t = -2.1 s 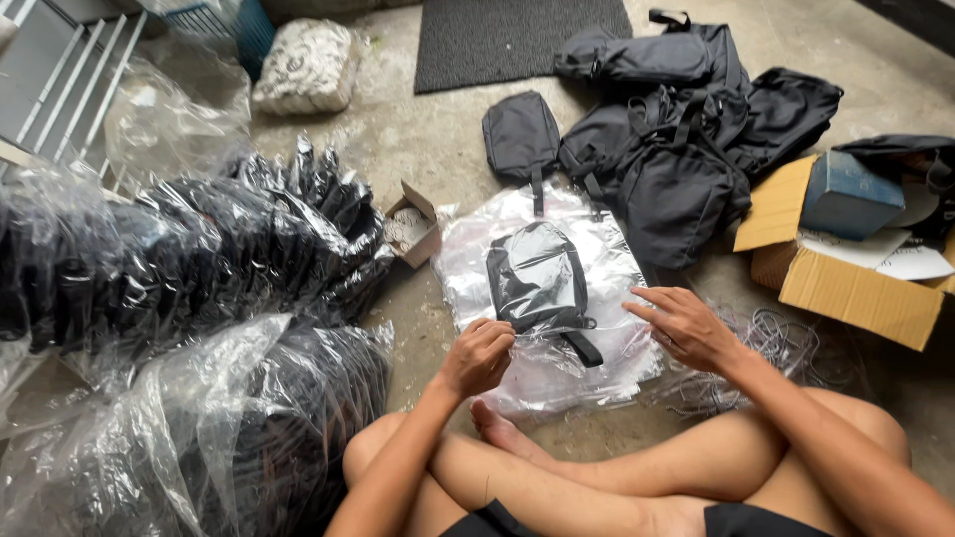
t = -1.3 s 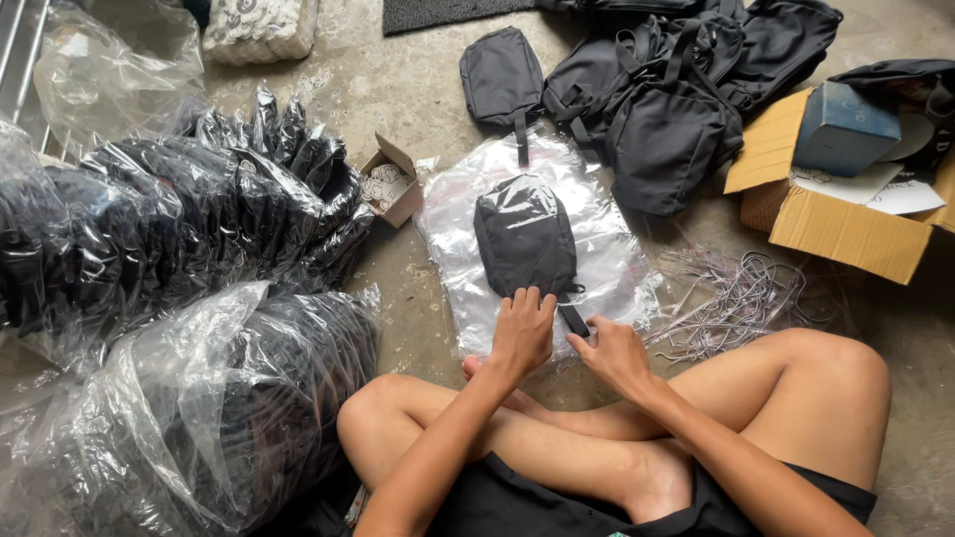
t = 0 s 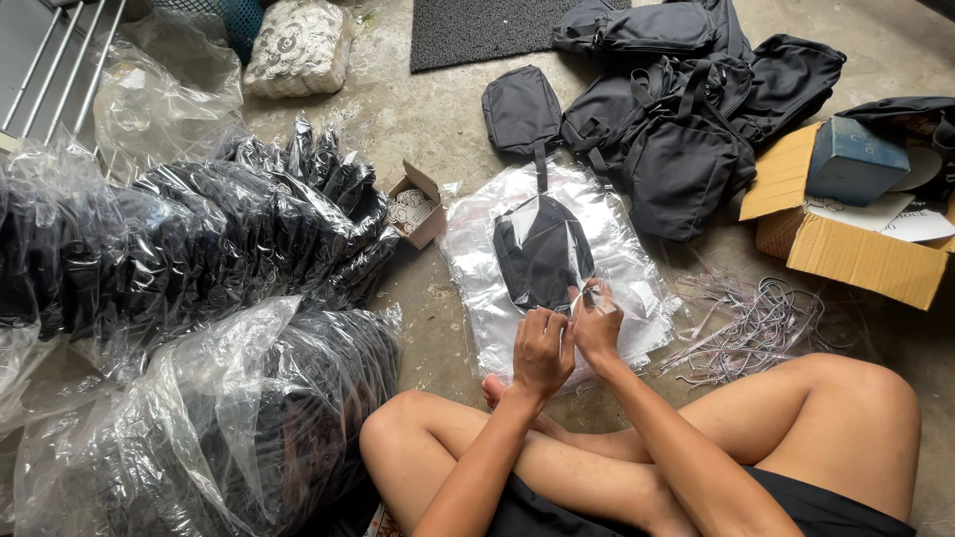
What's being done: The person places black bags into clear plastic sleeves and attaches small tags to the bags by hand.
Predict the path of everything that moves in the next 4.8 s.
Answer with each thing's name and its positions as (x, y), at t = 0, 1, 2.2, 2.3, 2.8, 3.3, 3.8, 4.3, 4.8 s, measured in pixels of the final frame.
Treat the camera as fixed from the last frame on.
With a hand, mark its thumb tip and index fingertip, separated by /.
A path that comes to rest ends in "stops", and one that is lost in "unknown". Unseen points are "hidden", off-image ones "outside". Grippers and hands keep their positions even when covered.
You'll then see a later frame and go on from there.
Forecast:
clear plastic sleeve: (558, 265) (563, 258) (566, 262) (565, 263) (569, 260) (567, 248) (566, 242) (564, 242) (558, 247)
left hand: (569, 323)/(565, 330) (574, 307)/(568, 279) (542, 315)/(566, 295) (524, 320)/(559, 303) (547, 328)/(559, 316) (507, 280)/(520, 294) (497, 265)/(504, 274) (500, 253)/(506, 271) (498, 262)/(500, 280)
right hand: (563, 290)/(572, 292) (637, 382)/(634, 377) (657, 295)/(630, 283) (658, 284)/(632, 283) (662, 268)/(641, 278) (651, 239)/(644, 261) (657, 229)/(643, 252) (653, 227)/(646, 254) (630, 232)/(633, 256)

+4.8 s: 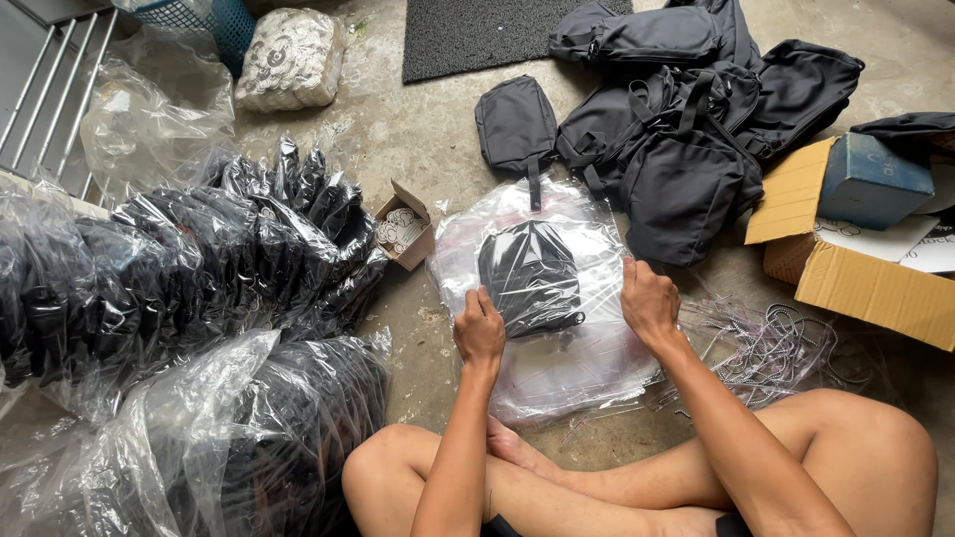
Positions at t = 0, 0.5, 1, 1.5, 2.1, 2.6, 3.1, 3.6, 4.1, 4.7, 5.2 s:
black pouch with skull tag: (530, 277) (530, 277) (530, 277) (530, 277) (550, 274) (572, 316) (561, 389) (89, 303) outside outside hidden
clear plastic sleeve: (549, 274) (547, 281) (544, 279) (550, 278) (567, 270) (577, 328) (560, 404) (57, 320) outside outside hidden
left hand: (486, 292)/(488, 309) (488, 299)/(488, 316) (514, 297)/(505, 275) (528, 311)/(499, 277) (521, 291)/(513, 293) (518, 337)/(525, 321) (479, 396)/(491, 368) (40, 499)/(102, 421) (140, 408)/(181, 384) (325, 389)/(331, 371) (582, 385)/(569, 358)
right hand: (626, 259)/(630, 283) (615, 279)/(624, 301) (572, 277)/(587, 255) (573, 295)/(596, 261) (576, 283)/(595, 289) (661, 371)/(628, 361) (619, 404)/(606, 381) (212, 320)/(200, 281) outside (400, 336)/(416, 355) (598, 396)/(597, 355)

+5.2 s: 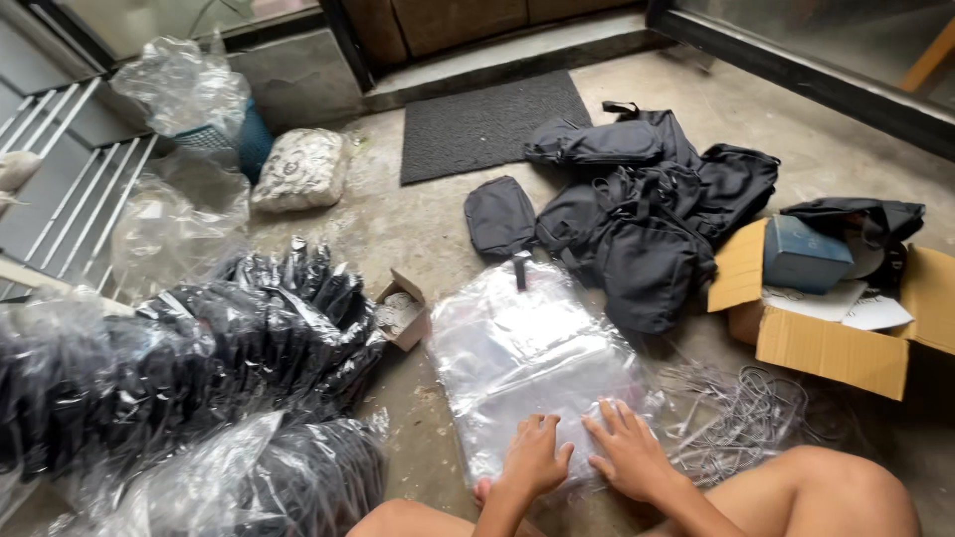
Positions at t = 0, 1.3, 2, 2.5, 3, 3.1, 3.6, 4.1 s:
black pouch with colorful anime eyes print: (651, 273) (671, 304) (581, 443) (616, 483) (593, 445) (579, 424) (581, 435) (542, 411)
left hand: (571, 446)/(558, 420) (542, 312)/(596, 324) (552, 437)/(548, 453) (586, 452)/(572, 471) (544, 421)/(553, 454) (528, 411)/(553, 440) (506, 420)/(527, 447) (507, 414)/(509, 404)
right hand: (589, 459)/(585, 417) (694, 352)/(690, 357) (599, 400)/(603, 418) (575, 428)/(598, 394) (603, 392)/(647, 351) (600, 424)/(666, 404) (615, 419)/(625, 415) (596, 466)/(610, 466)

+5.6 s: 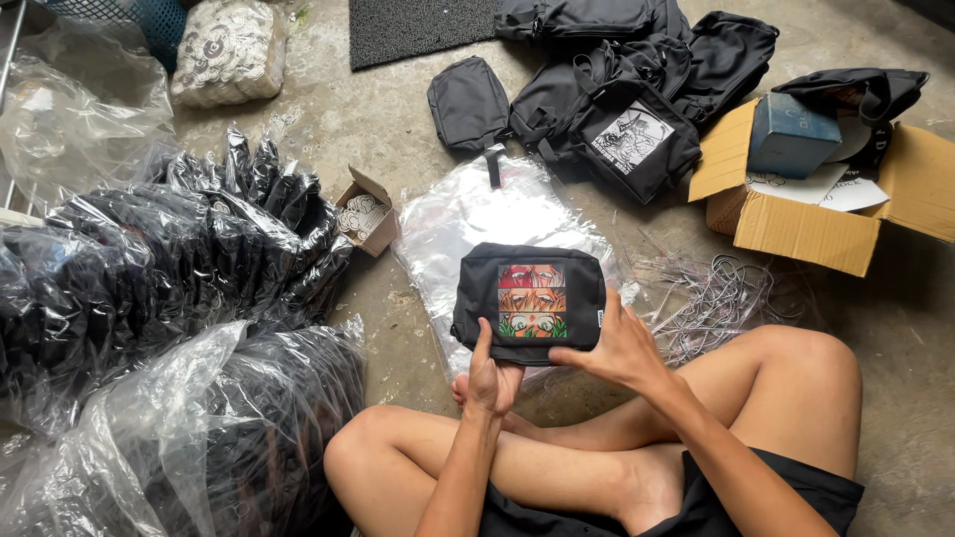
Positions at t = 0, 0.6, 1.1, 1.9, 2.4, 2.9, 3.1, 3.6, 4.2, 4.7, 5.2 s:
black pouch with colorful anime eyes print: (530, 304) (552, 305) (566, 333) (543, 279) (516, 275) stops
skull-shaped paper tag: hidden hidden hidden hidden hidden hidden hidden (394, 226) (574, 381) (574, 368) (633, 328)
left hand: (483, 316)/(502, 297) (470, 326)/(489, 302) (524, 319)/(530, 325) (454, 291)/(455, 291) (356, 245)/(359, 244) (374, 242)/(376, 237) (378, 245)/(379, 239) (392, 239)/(389, 242) (581, 376)/(573, 385) (578, 374)/(579, 361) (634, 330)/(636, 326)
right hand: (546, 356)/(601, 290) (650, 319)/(620, 280) (624, 331)/(625, 311) (557, 326)/(595, 345) (387, 230)/(399, 227) (371, 218)/(356, 210) (369, 218)/(352, 204) (400, 205)/(399, 200) (584, 335)/(581, 354) (699, 268)/(701, 264) (692, 259)/(691, 262)

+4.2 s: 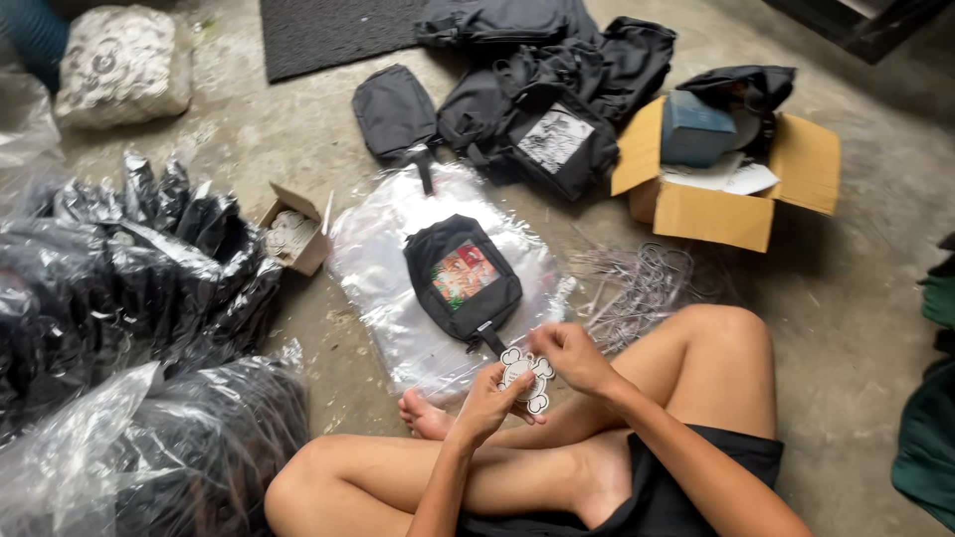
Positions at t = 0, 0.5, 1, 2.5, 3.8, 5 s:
skull-shaped paper tag: (525, 379) (525, 366) (577, 320) (496, 355) (501, 371) (512, 347)
thin tag string: hidden hidden (623, 256) (510, 343) (508, 358) (559, 323)
left hand: (532, 373)/(525, 383) (529, 371)/(529, 358) (578, 322)/(579, 318) (497, 359)/(508, 352) (509, 362)/(509, 361) (504, 347)/(505, 348)
right hand: (531, 332)/(530, 351) (631, 257)/(633, 253) (625, 249)/(624, 252) (510, 342)/(506, 341) (514, 360)/(508, 361) (602, 296)/(609, 314)

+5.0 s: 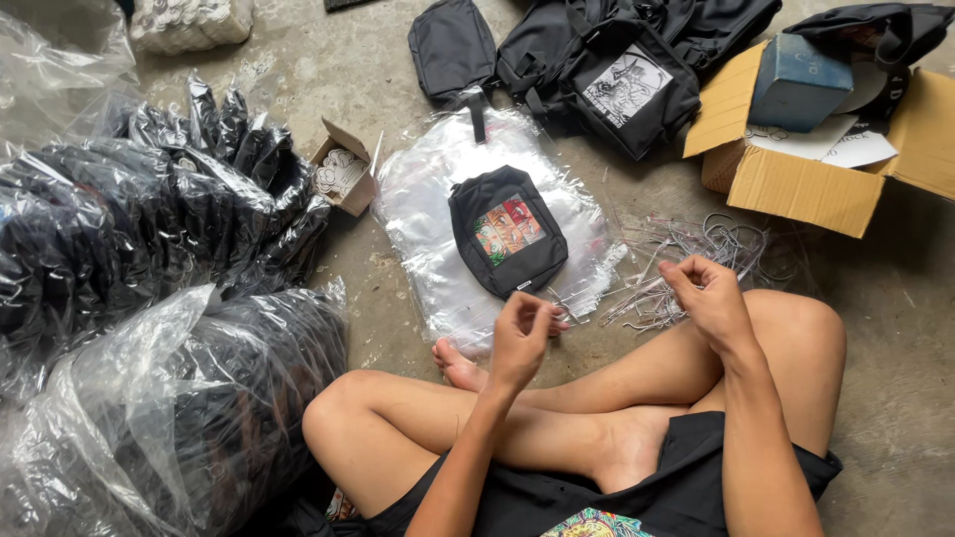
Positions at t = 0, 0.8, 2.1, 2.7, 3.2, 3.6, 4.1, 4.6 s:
skull-shaped paper tag: (558, 309) (551, 315) hidden hidden (573, 335) stops
thin tag string: (612, 289) (554, 306) (545, 313) (546, 314) (541, 304) (550, 300) stops
left hand: (549, 307)/(550, 309) (547, 309)/(548, 311) (543, 314)/(543, 312) (537, 322)/(539, 325) (542, 304)/(533, 300) (549, 297)/(536, 290) (556, 297)/(550, 293) (554, 293)/(538, 284)
right hand: (663, 265)/(668, 285) (564, 313)/(583, 319) (550, 316)/(568, 319) (550, 316)/(566, 318) (547, 300)/(566, 301) (556, 301)/(554, 284) (557, 295)/(554, 295) (554, 296)/(549, 287)

